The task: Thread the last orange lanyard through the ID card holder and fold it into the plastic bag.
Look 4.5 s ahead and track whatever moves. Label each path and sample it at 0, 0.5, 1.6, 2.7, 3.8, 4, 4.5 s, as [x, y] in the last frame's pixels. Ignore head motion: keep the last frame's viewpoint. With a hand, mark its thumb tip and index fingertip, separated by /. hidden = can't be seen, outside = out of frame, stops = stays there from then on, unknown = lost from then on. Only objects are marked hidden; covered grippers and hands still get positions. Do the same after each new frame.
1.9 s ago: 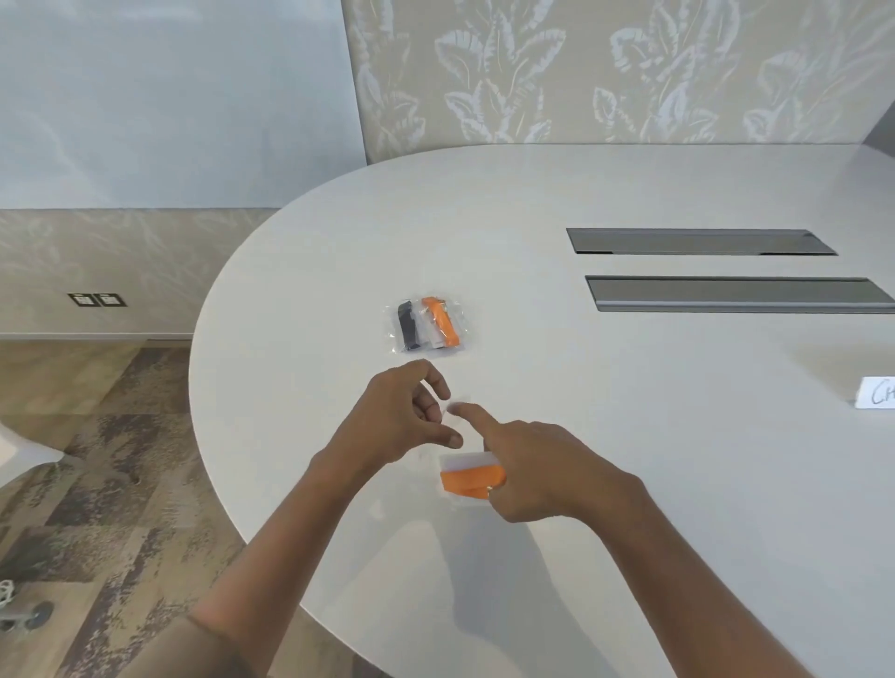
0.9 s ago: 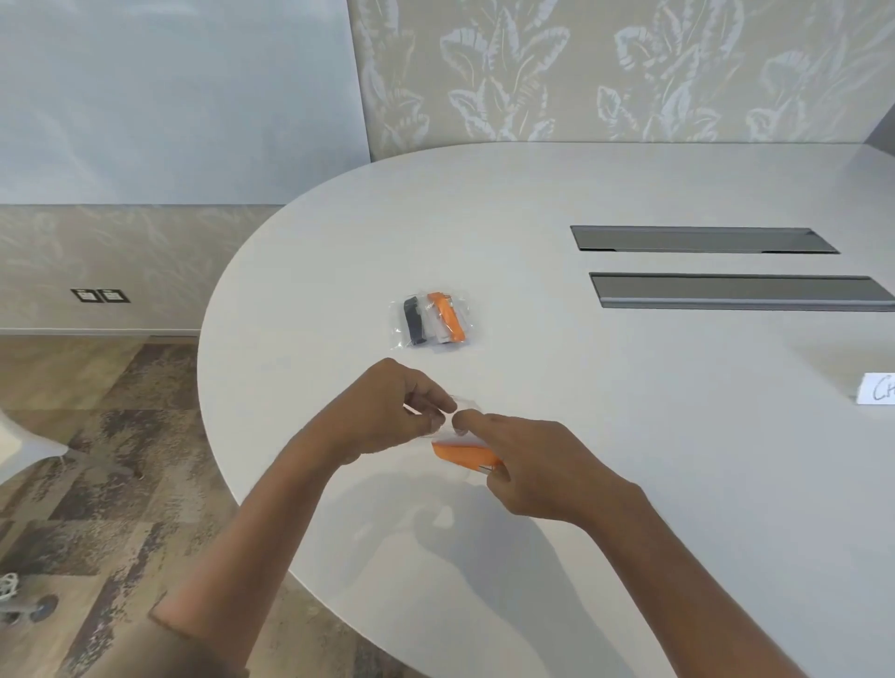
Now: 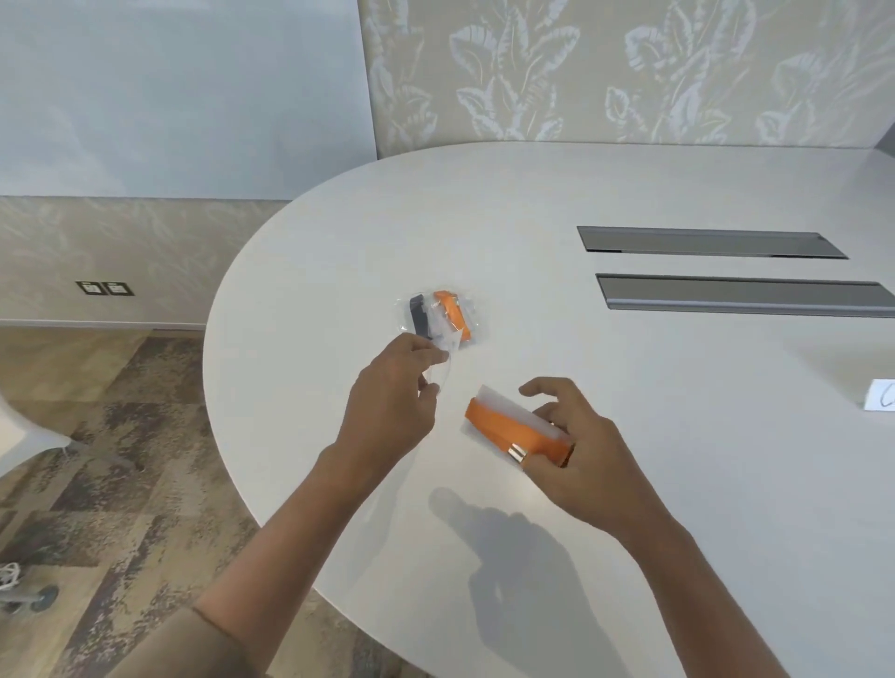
orange lanyard with card holder in clear plastic: [516, 429] [508, 403] [486, 433] [495, 432] [485, 421] [485, 418] [487, 412]
left hand: [426, 384]/[444, 357] [436, 398]/[462, 365] [447, 415]/[469, 400] [444, 407]/[452, 391] [458, 418]/[462, 417] [464, 420]/[464, 421] [473, 421]/[476, 422]
right hand: [539, 456]/[522, 396] [513, 437]/[522, 387] [489, 468]/[476, 392] [496, 452]/[495, 406] [479, 444]/[500, 427] [486, 435]/[504, 427] [483, 415]/[509, 422]

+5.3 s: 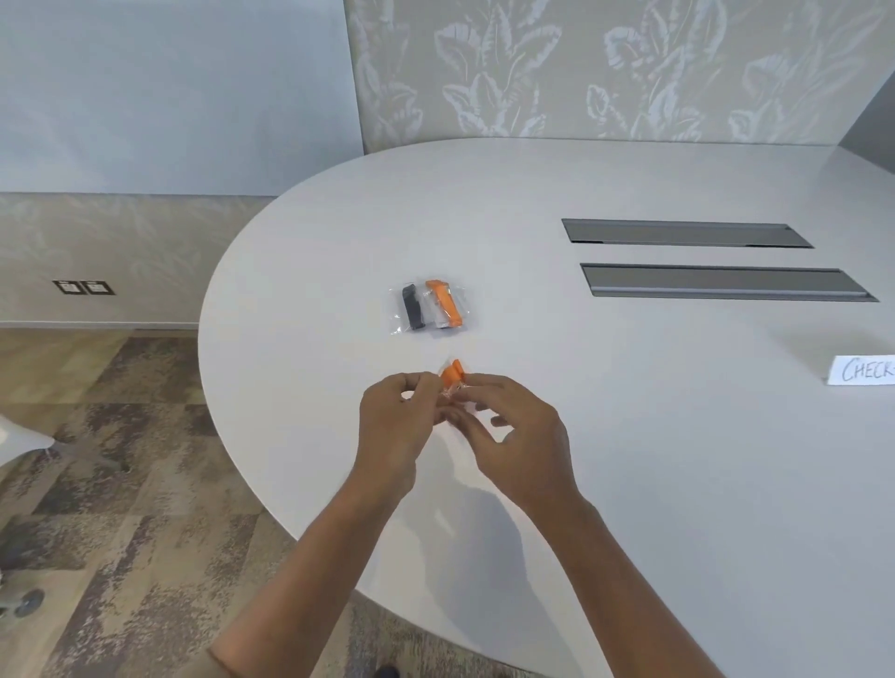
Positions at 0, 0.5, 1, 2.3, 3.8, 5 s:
orange lanyard with card holder in clear plastic: [452, 383] [448, 401] [465, 405] [413, 319] [407, 315] [449, 325]
bundle of bagged black and orange lanyards: [431, 306] [431, 306] [431, 306] [431, 306] [436, 311] [495, 344]
left hand: [431, 384]/[448, 389] [428, 368]/[433, 345] [432, 362]/[439, 369] [402, 318]/[387, 304] [408, 318]/[399, 308] [466, 320]/[455, 295]
right hand: [454, 408]/[455, 388] [477, 392]/[470, 388] [500, 369]/[494, 362] [418, 309]/[436, 302] [403, 298]/[439, 306] [492, 329]/[485, 327]

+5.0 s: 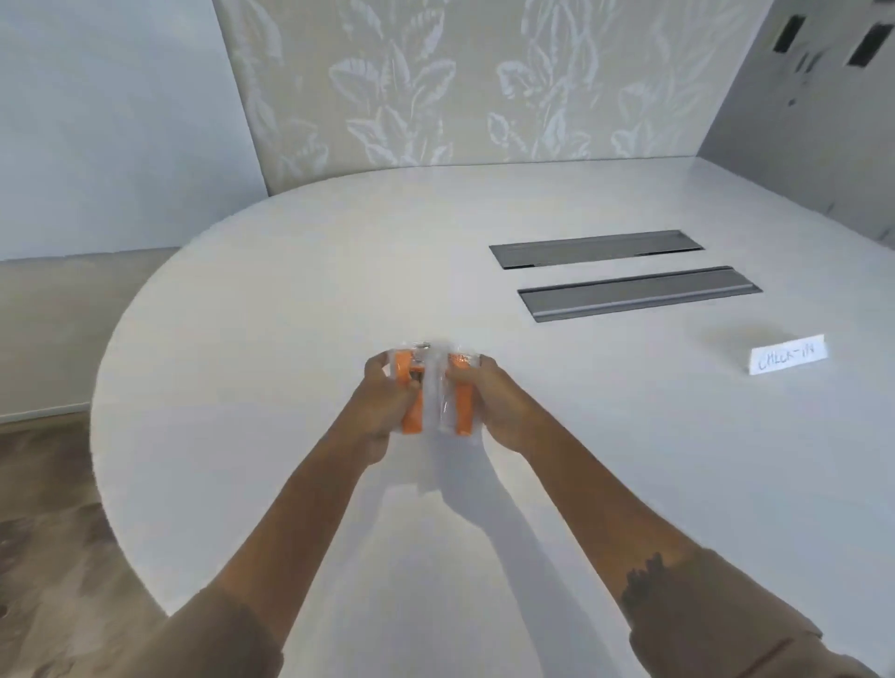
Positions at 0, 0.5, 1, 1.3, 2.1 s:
orange lanyard with card holder in clear plastic: [413, 391] [561, 439] [743, 475] [781, 450] [857, 424]
bundle of bagged black and orange lanyards: [456, 393] [571, 428] [725, 462] [760, 447] [837, 421]
left hand: [434, 387]/[411, 353] [603, 446]/[580, 392] [807, 477]/[708, 430] [838, 449]/[753, 410] outside/[821, 397]
right hand: [454, 383]/[444, 380] [585, 431]/[573, 406] [761, 465]/[727, 433] [784, 448]/[754, 419] [863, 414]/[845, 395]

